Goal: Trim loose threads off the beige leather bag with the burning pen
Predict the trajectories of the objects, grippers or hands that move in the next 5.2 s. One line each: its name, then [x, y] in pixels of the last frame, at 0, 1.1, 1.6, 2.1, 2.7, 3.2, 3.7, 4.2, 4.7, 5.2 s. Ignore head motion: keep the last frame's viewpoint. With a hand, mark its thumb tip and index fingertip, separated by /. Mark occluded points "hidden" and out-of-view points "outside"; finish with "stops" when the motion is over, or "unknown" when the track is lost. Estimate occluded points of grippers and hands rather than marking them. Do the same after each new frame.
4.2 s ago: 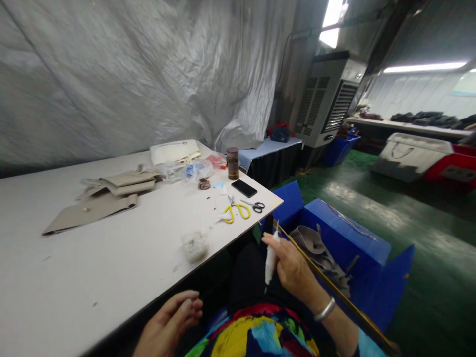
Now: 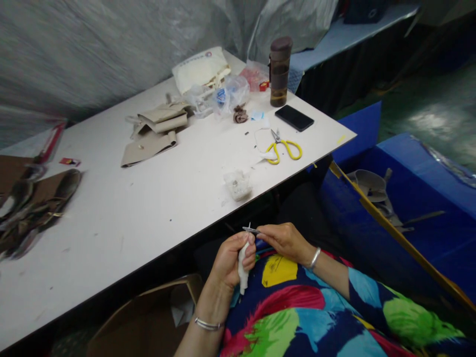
white wrapped burning pen: [242, 265] [235, 276] [239, 268] [242, 265] [243, 264] [243, 263] [244, 272] [239, 266] [239, 273] [245, 275]
small black-handled scissors: [260, 233] [258, 235] [262, 226] [256, 236] [261, 229] [265, 221] [268, 217] [266, 217] [261, 226] [268, 219]
right hand: [260, 236]/[258, 238] [260, 241]/[257, 237] [262, 232]/[259, 231] [257, 242]/[258, 238] [262, 233]/[261, 233] [265, 226]/[264, 228] [265, 223]/[266, 226] [266, 223]/[266, 227] [262, 230]/[263, 233] [265, 224]/[268, 228]

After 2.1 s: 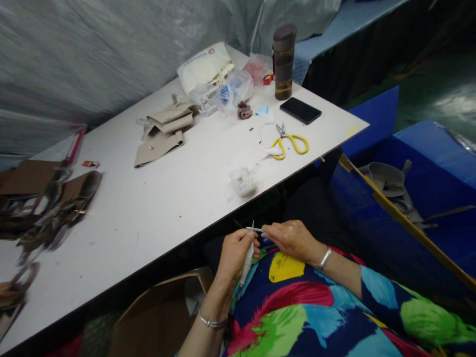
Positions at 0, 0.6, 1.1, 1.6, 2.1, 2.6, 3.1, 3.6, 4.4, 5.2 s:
white wrapped burning pen: [248, 259] [250, 258] [250, 258] [250, 266] [245, 260] [245, 266] [252, 268] [249, 251] [247, 256] [248, 232]
small black-handled scissors: [262, 231] [267, 225] [271, 217] [274, 213] [272, 213] [266, 221] [274, 215] [267, 218] [264, 228] [273, 217]
right hand: [263, 237]/[264, 233] [268, 228]/[267, 228] [271, 221]/[270, 223] [271, 219]/[272, 221] [272, 218]/[272, 223] [268, 225]/[269, 228] [271, 220]/[274, 224] [268, 223]/[271, 226] [265, 233]/[266, 233] [271, 221]/[274, 224]

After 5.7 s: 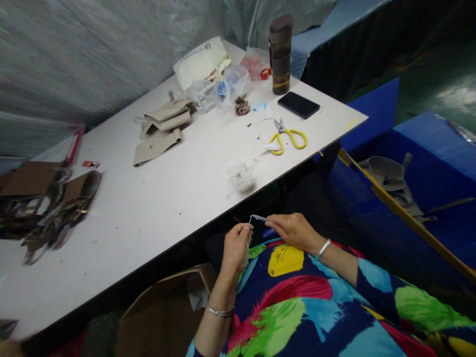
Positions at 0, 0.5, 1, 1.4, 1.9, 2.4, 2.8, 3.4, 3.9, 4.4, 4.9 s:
white wrapped burning pen: [248, 243] [247, 245] [247, 227] [247, 228] [247, 222] [247, 227] [245, 248] [243, 251] [243, 249] [243, 250] [237, 257]
left hand: [250, 226]/[253, 229] [251, 225]/[253, 229] [248, 226]/[252, 228] [247, 226]/[250, 230] [246, 224]/[250, 229] [248, 227]/[252, 227] [250, 229]/[249, 229] [248, 229]/[246, 230] [247, 230]/[247, 231] [245, 233]/[246, 231] [242, 237]/[243, 236]

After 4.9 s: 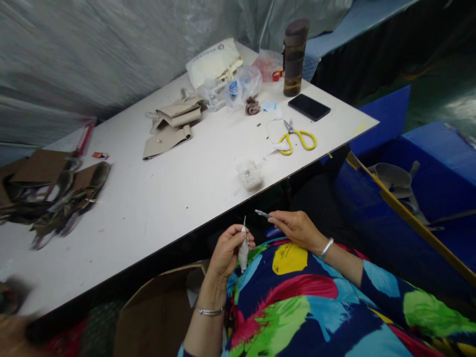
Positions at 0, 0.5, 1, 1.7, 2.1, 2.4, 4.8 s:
white wrapped burning pen: [243, 252] [246, 251] [247, 248] [253, 228] [252, 223] [252, 225] hidden
small black-handled scissors: [269, 216] [266, 222] [264, 225] [272, 213] [272, 214] [267, 221] [266, 118]
left hand: [249, 233]/[249, 233] [251, 231]/[249, 232] [259, 230]/[255, 233] [258, 228]/[257, 233] [253, 228]/[256, 229] [254, 227]/[257, 227] unknown
right hand: [271, 220]/[268, 222] [268, 228]/[268, 226] [268, 226]/[268, 225] [273, 217]/[275, 220] [272, 219]/[277, 221] [268, 222]/[270, 224] [261, 111]/[264, 119]

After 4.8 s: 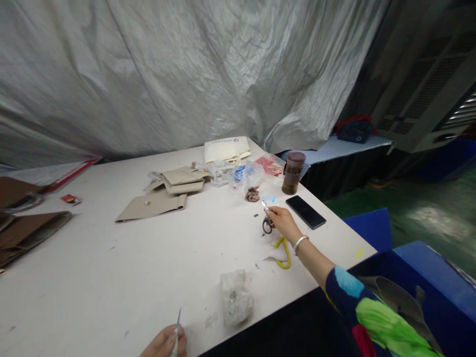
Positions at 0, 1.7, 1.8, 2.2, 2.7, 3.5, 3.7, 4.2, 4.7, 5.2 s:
small black-handled scissors: [267, 217] hidden [340, 289] outside outside outside outside outside outside outside
crumpled brown rag: [252, 194] [252, 200] [256, 204] [251, 306] outside outside outside outside outside outside

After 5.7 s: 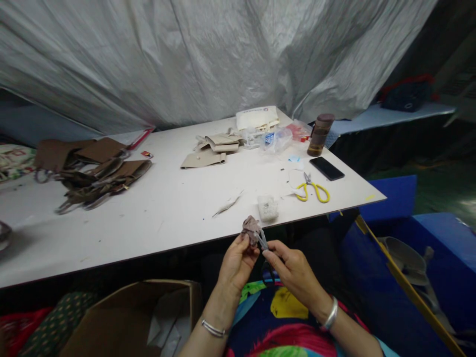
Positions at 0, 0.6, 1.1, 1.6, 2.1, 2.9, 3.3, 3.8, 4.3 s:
small black-handled scissors: [266, 250] [266, 248] [261, 252] [259, 251] [258, 250] [258, 255] [255, 254] [259, 259] [261, 265]
crumpled brown rag: [251, 231] [248, 231] [243, 234] [245, 237] [250, 237] [254, 240] [251, 240] [209, 231] [251, 242]
left hand: [252, 234]/[249, 236] [254, 234]/[250, 232] [251, 243]/[240, 239] [239, 243]/[238, 236] [245, 241]/[247, 238] [254, 241]/[255, 241] [250, 240]/[249, 247] [210, 230]/[210, 236] [249, 247]/[252, 248]
right hand: [266, 253]/[261, 253] [267, 249]/[265, 251] [262, 256]/[259, 256] [260, 255]/[257, 253] [259, 256]/[256, 254] [257, 258]/[257, 260] [254, 255]/[258, 265] [257, 263]/[261, 273] [256, 255]/[256, 268]

